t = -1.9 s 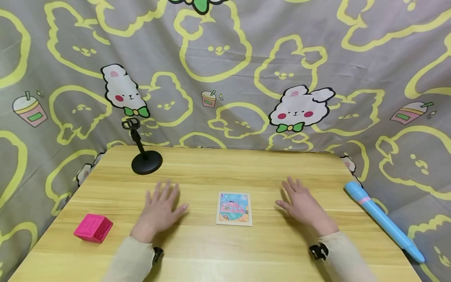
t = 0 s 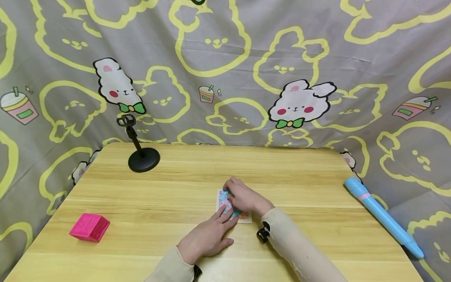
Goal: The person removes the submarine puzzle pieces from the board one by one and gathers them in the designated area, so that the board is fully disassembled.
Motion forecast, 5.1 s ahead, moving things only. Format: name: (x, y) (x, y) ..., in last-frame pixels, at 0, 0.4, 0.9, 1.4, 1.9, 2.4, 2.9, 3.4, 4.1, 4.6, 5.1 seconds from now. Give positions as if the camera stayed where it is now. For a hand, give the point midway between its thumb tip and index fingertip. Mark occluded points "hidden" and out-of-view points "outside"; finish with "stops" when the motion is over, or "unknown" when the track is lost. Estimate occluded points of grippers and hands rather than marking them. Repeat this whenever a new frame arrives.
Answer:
blue corner puzzle piece with purple marking: (223, 194) (225, 195) (233, 195) (267, 182) (268, 176) stops
blue edge puzzle piece: (233, 195) (233, 195) (233, 195) (233, 195) (233, 195) (233, 195) (233, 195) (232, 195) (230, 195) (252, 184) (286, 177)
right hand: (225, 194) (224, 193) (235, 190) (269, 178) (270, 174) (266, 172) (232, 195) (230, 198) (232, 193) (254, 183) (289, 176)

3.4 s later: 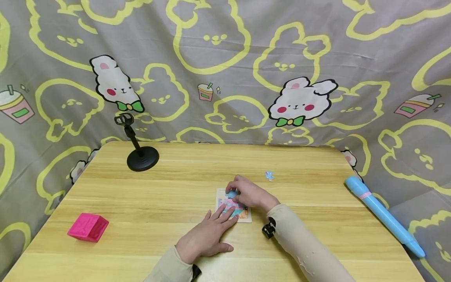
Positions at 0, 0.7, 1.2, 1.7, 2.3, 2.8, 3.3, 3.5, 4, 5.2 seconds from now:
blue edge puzzle piece: (232, 194) (229, 194) (252, 183) (286, 176) (287, 175) stops
light blue corner puzzle piece: (242, 195) (242, 195) (242, 195) (242, 195) (242, 195) (242, 195) (242, 195) (240, 194) (241, 196) (255, 190)
right hand: (230, 197) (231, 193) (254, 182) (289, 175) (291, 174) (279, 175) (244, 192) (239, 195) (239, 198) (256, 186)

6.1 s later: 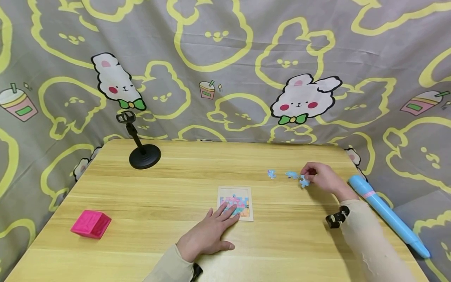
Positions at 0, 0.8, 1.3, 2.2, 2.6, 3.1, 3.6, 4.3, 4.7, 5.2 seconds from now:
light blue corner puzzle piece: (304, 181) (315, 178) stops
pink and blue edge puzzle piece: (223, 201) (223, 201) (223, 201) (223, 201) (223, 201) (226, 202) (227, 202) (241, 192) (265, 189) (271, 189)
right hand: (306, 177) (317, 174) (300, 174) (238, 196) (228, 199) (230, 201) (228, 199) (244, 190) (268, 185) (275, 186)

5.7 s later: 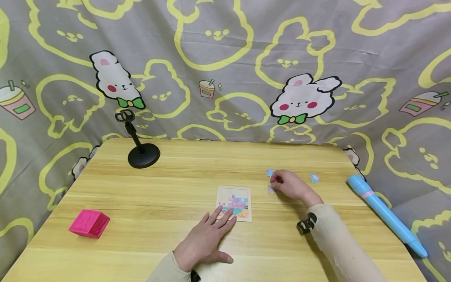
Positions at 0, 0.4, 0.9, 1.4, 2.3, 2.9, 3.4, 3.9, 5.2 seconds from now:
pink puzzle piece: (234, 202) (234, 202) (234, 202) (234, 201) (262, 190) (294, 190) (293, 192) hidden (293, 192)
right hand: (273, 184) (250, 191) (234, 200) (234, 197) (264, 185) (297, 186) (296, 186) (282, 186) (241, 203)

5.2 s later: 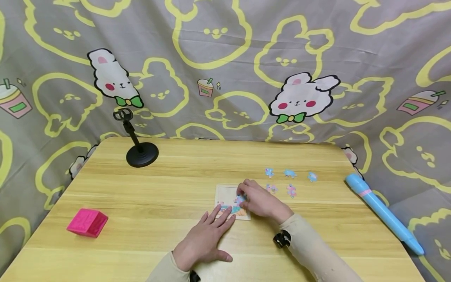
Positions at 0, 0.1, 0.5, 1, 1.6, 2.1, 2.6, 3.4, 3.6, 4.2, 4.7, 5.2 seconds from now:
blue and pink puzzle piece with dark spot: (240, 201) (240, 200) (240, 201) (244, 196) (276, 191) (300, 189) (310, 193) (315, 193) stops
right hand: (239, 202) (240, 200) (240, 196) (244, 193) (275, 188) (300, 186) (311, 190) (316, 188) (314, 185) (262, 188) (232, 202) (229, 205)

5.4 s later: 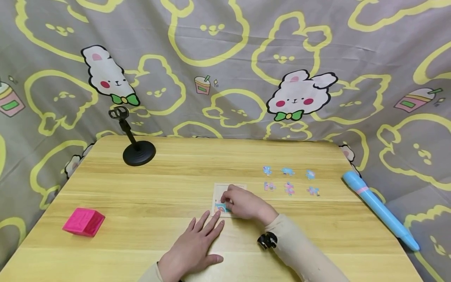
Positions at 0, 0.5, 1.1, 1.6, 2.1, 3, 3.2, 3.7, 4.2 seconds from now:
blue and orange corner puzzle piece: (221, 208) (220, 206) (221, 206) (221, 205) (244, 199) (270, 207) (271, 208) hidden hidden
right hand: (224, 204) (222, 204) (220, 202) (221, 200) (245, 197) (273, 202) (272, 200) (237, 202) (228, 210)

